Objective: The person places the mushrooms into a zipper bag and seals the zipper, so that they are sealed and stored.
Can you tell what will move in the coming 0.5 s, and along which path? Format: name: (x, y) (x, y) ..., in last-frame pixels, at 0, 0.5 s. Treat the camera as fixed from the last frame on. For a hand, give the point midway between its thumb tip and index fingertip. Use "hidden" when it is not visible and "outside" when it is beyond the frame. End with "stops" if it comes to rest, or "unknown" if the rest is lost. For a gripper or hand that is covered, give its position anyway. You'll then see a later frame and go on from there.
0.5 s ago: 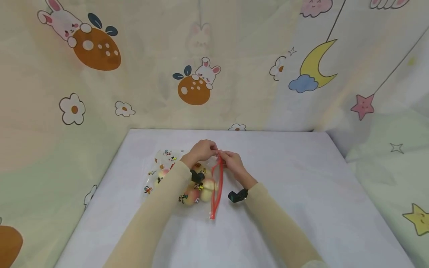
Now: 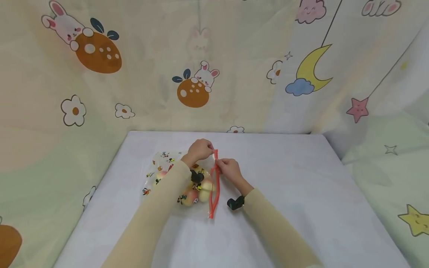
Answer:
left hand: (214, 152) (209, 145)
right hand: (217, 163) (217, 190)

